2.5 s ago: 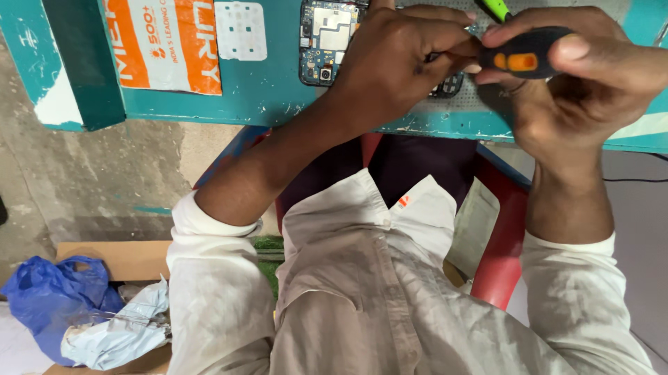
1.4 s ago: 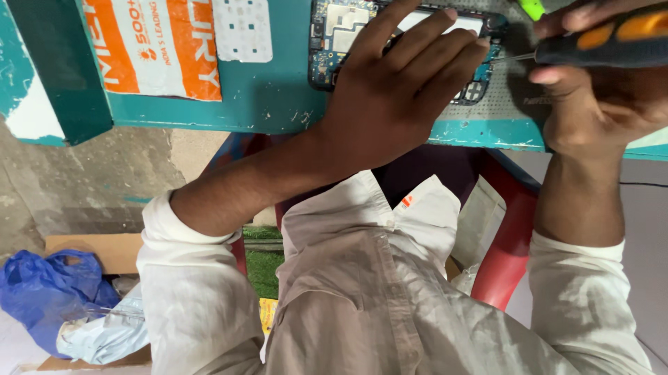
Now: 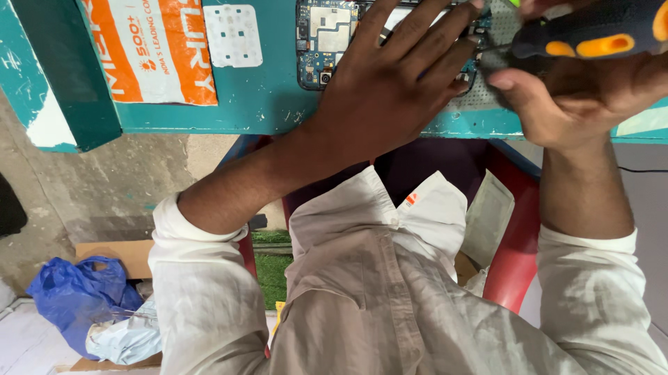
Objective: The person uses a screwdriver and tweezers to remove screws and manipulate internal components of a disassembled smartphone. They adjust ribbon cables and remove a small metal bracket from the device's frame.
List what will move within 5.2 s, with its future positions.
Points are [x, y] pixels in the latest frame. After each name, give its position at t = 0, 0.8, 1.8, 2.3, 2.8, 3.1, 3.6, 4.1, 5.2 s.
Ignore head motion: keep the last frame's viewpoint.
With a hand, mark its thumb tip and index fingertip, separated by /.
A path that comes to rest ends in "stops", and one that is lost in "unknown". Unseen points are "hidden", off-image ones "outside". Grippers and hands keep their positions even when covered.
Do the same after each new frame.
black and orange screwdriver: [579, 36] [581, 21] [584, 27] [586, 30] [563, 26] [532, 14] [545, 29] [534, 26] [582, 12]
left hand: [450, 92]/[460, 39] [456, 101]/[461, 18] [455, 101]/[460, 21] [451, 105]/[461, 23] [428, 69]/[460, 37] [452, 61]/[466, 27] [450, 51]/[463, 40] [447, 52]/[460, 35] [436, 61]/[430, 53]
right hand: [499, 65]/outside [518, 55]/outside [520, 55]/[575, 14] [524, 50]/[571, 9] [506, 57]/outside [503, 40]/outside [498, 55]/outside [482, 57]/[582, 10] [591, 0]/[585, 8]

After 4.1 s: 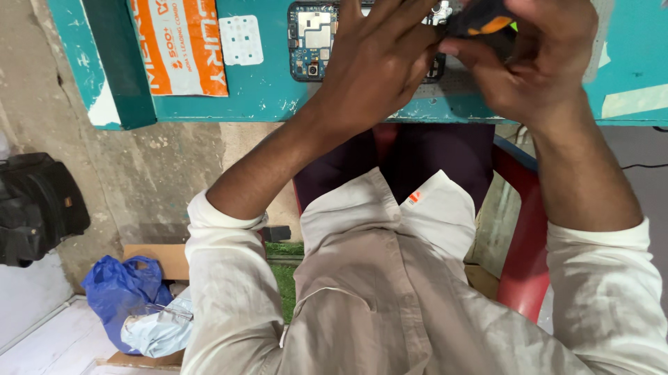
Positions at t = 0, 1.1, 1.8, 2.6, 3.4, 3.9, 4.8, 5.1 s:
black and orange screwdriver: [480, 19] [571, 17] outside stops
left hand: [423, 52]/[432, 36] [411, 59]/[404, 51] [410, 62]/[399, 61] [414, 70]/[415, 65] [412, 75]/[419, 47] [406, 70]/[405, 58] [409, 70]/[408, 55] [410, 74]/[408, 56]
right hand: [446, 51]/outside [575, 6]/[574, 14] [458, 51]/[466, 20] [466, 52]/[476, 12] [446, 60]/[469, 14] [451, 56]/[467, 12] [450, 44]/[463, 7] [451, 41]/[460, 8]

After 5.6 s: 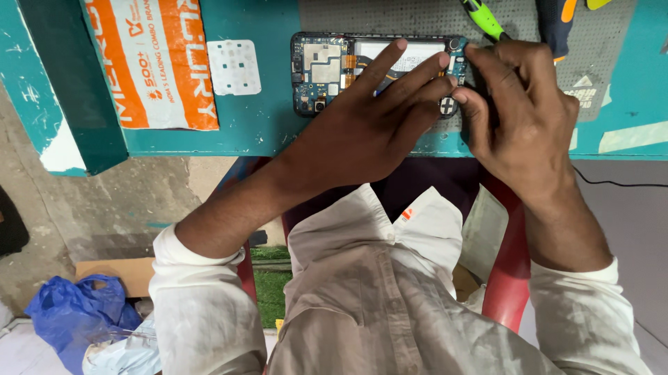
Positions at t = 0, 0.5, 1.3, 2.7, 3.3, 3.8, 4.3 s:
left hand: [421, 119]/[419, 100] [415, 119]/[422, 98] [417, 114]/[415, 102] [415, 116]/[414, 106] [413, 107]/[414, 107] [428, 82]/[434, 65] [421, 74]/[438, 53]
right hand: [451, 85]/[477, 54] [440, 99]/[474, 46] [472, 88]/[471, 43] [468, 83]/[471, 41] [462, 87]/[468, 43] stops

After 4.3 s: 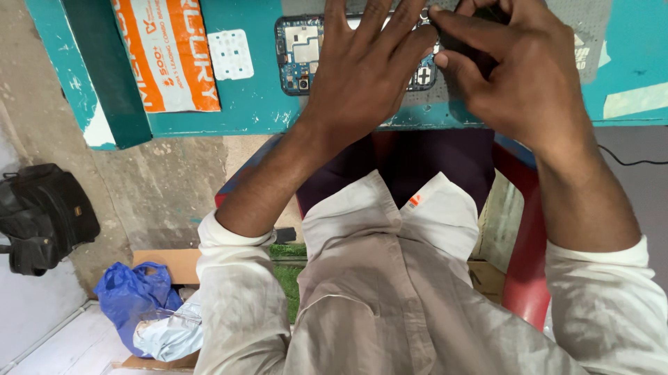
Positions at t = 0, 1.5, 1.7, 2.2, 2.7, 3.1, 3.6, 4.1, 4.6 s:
black and orange screwdriver: outside outside outside outside outside outside [612, 16] [555, 35] [527, 62]
left hand: [409, 55]/[422, 32] [411, 58]/[426, 21] [423, 66]/[431, 14] [438, 67]/[439, 11] [441, 72]/[439, 18] [436, 85]/[443, 18] [428, 101]/[430, 32] [429, 111]/[434, 19] [433, 109]/[434, 21]
right hand: [444, 64]/[443, 19] [451, 62]/[446, 20] [447, 63]/[447, 24] [452, 59]/[461, 15] [448, 56]/[467, 25] [524, 22]/outside [587, 28]/[590, 5] [522, 52]/[555, 18] [486, 74]/[603, 76]

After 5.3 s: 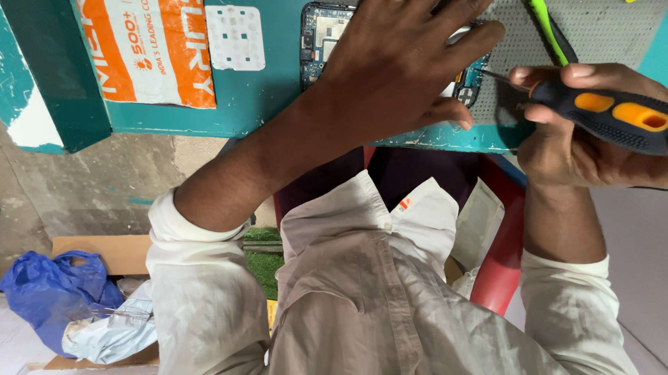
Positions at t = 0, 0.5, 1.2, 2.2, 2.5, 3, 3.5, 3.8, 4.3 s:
black and orange screwdriver: [597, 109] [595, 107] [587, 110] [568, 122] [536, 128] [548, 115] [560, 95] [644, 89] outside
left hand: [467, 125]/[489, 31] [475, 122]/[485, 32] [474, 123]/[483, 32] [473, 86]/[470, 58] [471, 109]/[457, 87] [481, 98]/[463, 76] [478, 83]/[468, 52] [486, 75]/[484, 48] [504, 61]/[485, 50]
right hand: [524, 101]/outside [523, 105]/outside [521, 103]/outside [518, 112]/[642, 146] [510, 125]/[604, 137] [512, 109]/[616, 116] [523, 94]/[651, 91] [578, 81]/outside [605, 90]/outside

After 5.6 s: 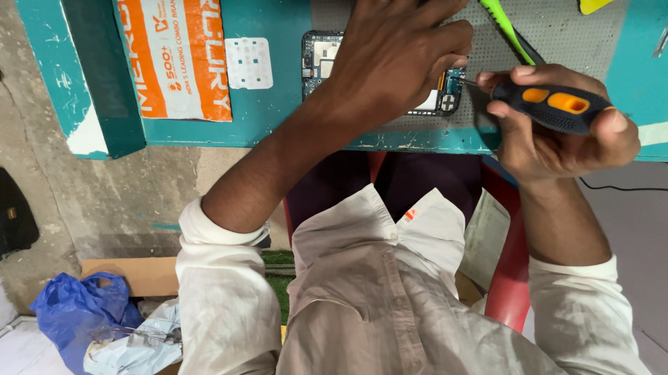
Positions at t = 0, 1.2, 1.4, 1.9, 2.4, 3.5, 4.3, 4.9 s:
black and orange screwdriver: [543, 102] [533, 94] [514, 86] [532, 75] [527, 69] [523, 60] [514, 65] [527, 71]
left hand: [463, 60]/[456, 50] [459, 62]/[452, 52] [448, 61]/[454, 54] [416, 62]/[462, 46] [417, 64]/[455, 51] [452, 78]/[472, 41] [461, 83]/[469, 41] [447, 89]/[461, 51]
right hand: [499, 94]/[609, 111] [492, 90]/[604, 109] [473, 90]/[571, 83] [502, 88]/[568, 35] [452, 97]/[597, 40] [468, 89]/[561, 48] [468, 98]/[545, 58] [483, 96]/[574, 51]

